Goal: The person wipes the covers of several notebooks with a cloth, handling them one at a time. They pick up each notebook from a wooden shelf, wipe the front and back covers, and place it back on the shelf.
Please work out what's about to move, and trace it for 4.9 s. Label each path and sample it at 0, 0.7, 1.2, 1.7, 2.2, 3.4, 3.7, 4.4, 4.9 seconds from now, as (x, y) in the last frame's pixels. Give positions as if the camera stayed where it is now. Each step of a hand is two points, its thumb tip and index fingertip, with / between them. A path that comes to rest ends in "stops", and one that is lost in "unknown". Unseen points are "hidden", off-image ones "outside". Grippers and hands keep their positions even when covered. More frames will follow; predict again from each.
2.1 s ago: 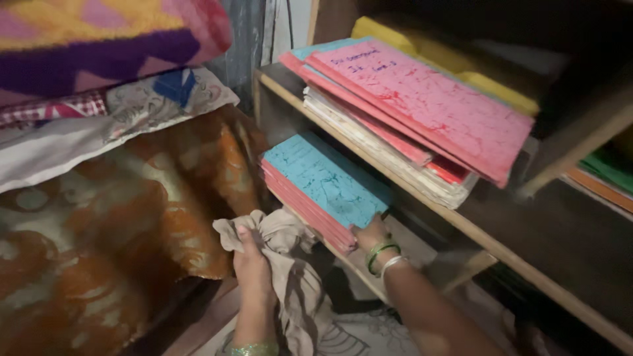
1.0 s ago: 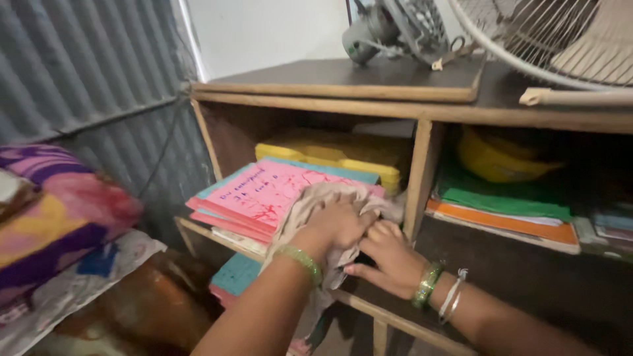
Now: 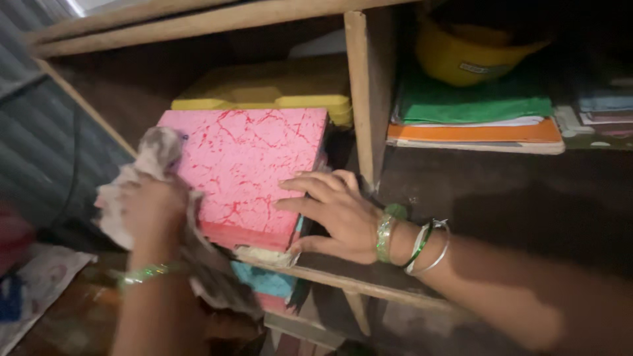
beige cloth: (158, 203) (258, 240) (195, 243) (223, 252) (188, 275) (289, 177) (263, 188) (197, 233) (299, 267)
pink marbled notebook: (237, 173) (237, 173) (237, 173) (237, 173) (190, 208) (213, 212) (221, 214) (234, 214) (214, 219)
left hand: (170, 173)/(130, 168) (258, 266)/(245, 215) (183, 252)/(191, 219) (198, 251)/(212, 213) (148, 288)/(162, 255) (327, 154)/(318, 129) (259, 145)/(252, 139) (245, 167)/(230, 158) (300, 267)/(301, 227)
right hand: (296, 250)/(279, 203) (297, 244)/(296, 160) (290, 238)/(294, 159) (293, 234)/(291, 160) (300, 225)/(292, 165) (332, 186)/(317, 192) (326, 191)/(313, 195) (334, 182)/(316, 189) (353, 180)/(320, 184)

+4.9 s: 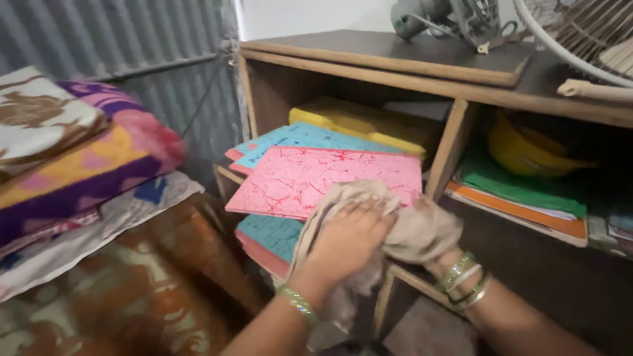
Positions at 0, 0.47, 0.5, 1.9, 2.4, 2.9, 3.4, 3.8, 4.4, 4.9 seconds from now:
beige cloth: (376, 232) (78, 324) (56, 341) outside outside outside outside (104, 352) (225, 318) (208, 304)
pink marbled notebook: (326, 185) (253, 240) (243, 249) outside outside outside (182, 321) (217, 302) (295, 264) (293, 232)
left hand: (377, 232)/(387, 208) (51, 321)/(65, 282) (28, 336)/(30, 303) outside outside outside outside outside/(122, 327) (205, 299)/(212, 294) (180, 292)/(192, 285)
right hand: (428, 194)/(402, 190) (368, 247)/(349, 249) (358, 252)/(340, 256) outside outside outside (292, 348)/(276, 334) (298, 313)/(283, 305) (341, 284)/(336, 275) (320, 252)/(322, 251)

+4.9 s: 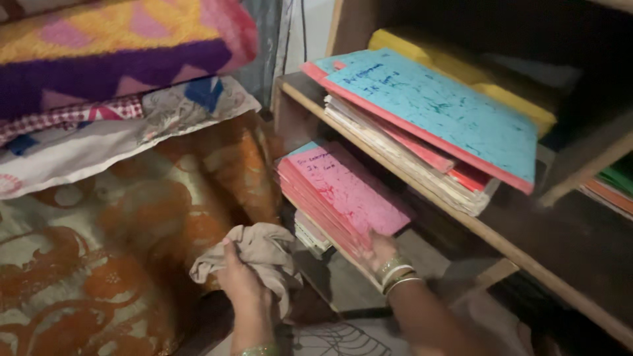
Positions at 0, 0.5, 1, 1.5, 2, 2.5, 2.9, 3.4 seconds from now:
beige cloth: (255, 259) (265, 253) (275, 246) (326, 258) (417, 131) (499, 136) (399, 85) (460, 133)
pink marbled notebook: (346, 193) (338, 188) (352, 206) stops
left hand: (225, 239)/(236, 233) (241, 233)/(241, 228) (221, 234)/(248, 213) (302, 236)/(271, 214) (429, 113)/(419, 65) (531, 142)/(526, 126) (426, 81)/(411, 73) (484, 146)/(465, 127)
right hand: (375, 223)/(375, 221) (365, 226)/(372, 234) (330, 251)/(341, 234) (359, 259)/(337, 244) (546, 168)/(545, 141) (518, 171)/(511, 148) (516, 169)/(511, 150) (544, 157)/(511, 141)

